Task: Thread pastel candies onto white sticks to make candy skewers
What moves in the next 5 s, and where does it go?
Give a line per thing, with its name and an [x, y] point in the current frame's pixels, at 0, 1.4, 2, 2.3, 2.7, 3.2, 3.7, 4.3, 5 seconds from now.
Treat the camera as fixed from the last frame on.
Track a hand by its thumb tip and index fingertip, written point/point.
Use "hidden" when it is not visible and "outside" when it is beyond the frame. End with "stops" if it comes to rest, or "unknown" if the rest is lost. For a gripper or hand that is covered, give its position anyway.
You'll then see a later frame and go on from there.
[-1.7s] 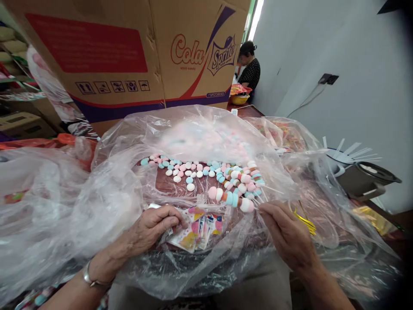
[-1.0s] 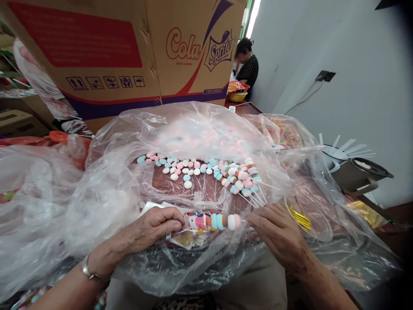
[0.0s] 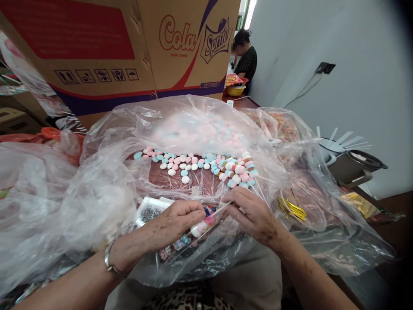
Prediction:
pastel candy skewer with pink tip: [190, 235] [182, 243] [182, 247] [186, 234] [189, 224] [188, 230] [195, 232] [196, 232] [185, 237]
clear printed candy wrapper: [186, 239] [179, 246] [178, 249] [215, 222] [189, 225] [186, 233] [193, 234] [195, 235] [182, 237]
gold twist tie: hidden hidden hidden hidden hidden hidden [294, 185] [206, 205] hidden
left hand: [210, 214]/[204, 230] [204, 226]/[203, 242] [210, 233]/[197, 244] [209, 229]/[220, 238] [206, 212]/[199, 224] [208, 212]/[200, 222] [214, 214]/[207, 221] [214, 206]/[206, 210] [204, 239]/[211, 241]
right hand: [224, 207]/[219, 209] [206, 215]/[202, 224] [213, 236]/[200, 225] [214, 228]/[220, 241] [288, 199]/[284, 205] [293, 198]/[290, 206] [293, 192]/[286, 196] [213, 210]/[210, 220] [205, 232]/[205, 233]

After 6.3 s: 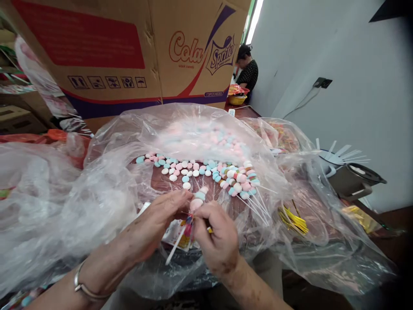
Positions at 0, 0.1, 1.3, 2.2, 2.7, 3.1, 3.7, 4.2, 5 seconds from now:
clear printed candy wrapper: hidden hidden [166, 227] [197, 226] [198, 225] [189, 227] [179, 227] [197, 222] [160, 211]
pastel candy skewer with blue tip: hidden hidden hidden hidden hidden hidden hidden [200, 190] [168, 191]
right hand: [201, 215]/[194, 225] [192, 221]/[188, 232] [190, 202]/[186, 210] [213, 213]/[213, 227] [216, 214]/[221, 234] [253, 185]/[249, 182] [256, 187]/[253, 188] [213, 212]/[207, 217] [200, 191]/[194, 192]

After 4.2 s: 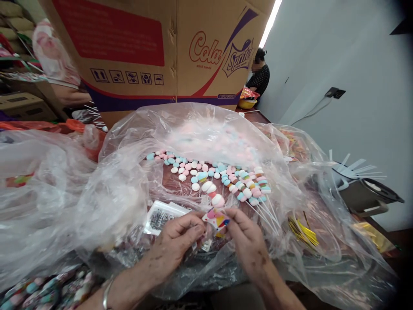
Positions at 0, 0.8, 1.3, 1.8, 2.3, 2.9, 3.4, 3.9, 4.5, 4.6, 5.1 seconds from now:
clear printed candy wrapper: [208, 225] [173, 211] [170, 223] [175, 225] [179, 230] [178, 235] [178, 234] [189, 214] [205, 215] [206, 219] [213, 226]
pastel candy skewer with blue tip: [212, 192] [183, 191] [179, 206] [183, 209] [185, 213] [184, 218] [183, 217] [192, 196] [175, 192] [178, 196] [202, 191]
round blue candy: hidden hidden hidden [203, 190] [199, 197] [196, 207] [193, 205] [199, 180] [157, 179] [160, 187] [193, 175]
left hand: [204, 225]/[202, 239] [172, 216]/[165, 233] [163, 228]/[159, 248] [169, 228]/[162, 249] [174, 231]/[164, 254] [170, 234]/[164, 254] [172, 230]/[167, 249] [182, 218]/[178, 229] [197, 215]/[196, 219] [198, 217]/[198, 218] [206, 225]/[207, 231]
right hand: [226, 216]/[218, 221] [209, 193]/[203, 193] [212, 173]/[205, 172] [205, 192]/[201, 187] [201, 198]/[196, 194] [197, 205]/[190, 201] [194, 204]/[188, 201] [195, 213]/[192, 213] [208, 215]/[203, 218] [216, 214]/[209, 217] [218, 218]/[212, 221]

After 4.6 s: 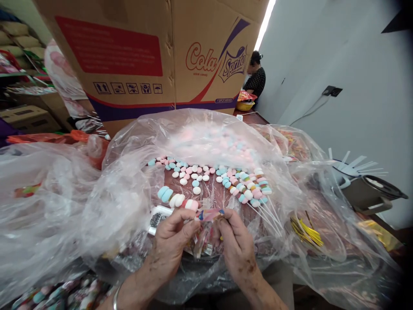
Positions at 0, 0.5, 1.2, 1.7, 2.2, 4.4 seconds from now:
clear printed candy wrapper: [208, 222] [216, 229] [187, 227] [190, 228] [190, 227] hidden
pastel candy skewer with blue tip: [179, 201] [203, 195] [233, 221] [230, 222] [234, 218] [218, 235]
round blue candy: [162, 192] [194, 179] [211, 218] [208, 218] [212, 212] hidden
left hand: [200, 220]/[200, 221] [208, 228]/[209, 234] [185, 224]/[181, 236] [188, 224]/[184, 240] [187, 222]/[182, 239] unknown
right hand: [218, 217]/[211, 221] [220, 221]/[214, 224] [266, 223]/[261, 231] [264, 224]/[257, 231] [268, 224]/[260, 227] [251, 229]/[252, 243]

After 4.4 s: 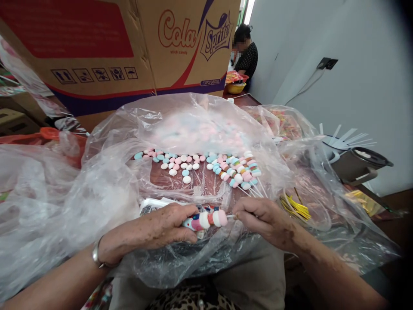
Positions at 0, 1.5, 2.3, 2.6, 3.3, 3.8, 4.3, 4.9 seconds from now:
clear printed candy wrapper: hidden [184, 232] [192, 231] [189, 235] [196, 217] [194, 228] [186, 243] [180, 238]
pastel candy skewer with blue tip: [205, 220] [191, 231] [193, 231] [191, 233] [195, 220] [195, 227] [187, 241] [181, 237]
round blue candy: hidden hidden hidden hidden hidden [182, 248] [168, 264] [164, 253]
right hand: [237, 211]/[239, 224] [223, 219]/[220, 226] [214, 221]/[216, 231] [214, 213]/[217, 216] [204, 205]/[204, 191] [205, 209]/[207, 208] [210, 216]/[206, 222] [219, 209]/[210, 202]

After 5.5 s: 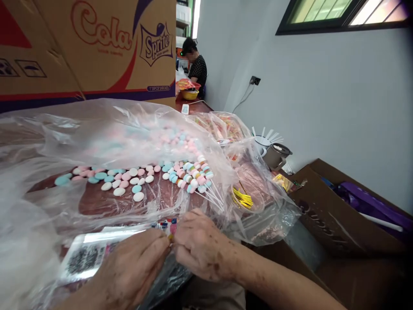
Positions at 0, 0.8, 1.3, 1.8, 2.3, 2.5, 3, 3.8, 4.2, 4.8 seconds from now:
clear printed candy wrapper: [170, 237] [156, 246] [157, 247] [148, 254] [156, 257] [153, 259] [150, 255] [140, 271] [150, 255] [165, 229]
pastel candy skewer with blue tip: [137, 262] [156, 246] [157, 247] [148, 254] [156, 257] [153, 259] [150, 255] [143, 269] [151, 254] [165, 229]
round blue candy: hidden hidden hidden hidden hidden hidden [139, 286] [120, 289] [139, 273] [170, 247]
gold twist tie: hidden hidden hidden [254, 176] [165, 228] [164, 229] [161, 224] hidden hidden hidden
left hand: [163, 252]/[170, 258] [163, 237]/[156, 255] [168, 236]/[160, 254] [164, 236]/[157, 250] [172, 231]/[171, 241] [169, 231]/[166, 243] [167, 222]/[161, 229] [175, 252]/[176, 253] [169, 229]/[170, 233] [120, 186]/[146, 206]
right hand: [173, 243]/[182, 252] [241, 179]/[238, 179] [243, 180]/[245, 182] [261, 170]/[258, 174] [176, 220]/[177, 220] [174, 227]/[172, 235] [173, 224]/[169, 236] [167, 248]/[169, 246] [175, 219]/[173, 228] [169, 209]/[164, 223]

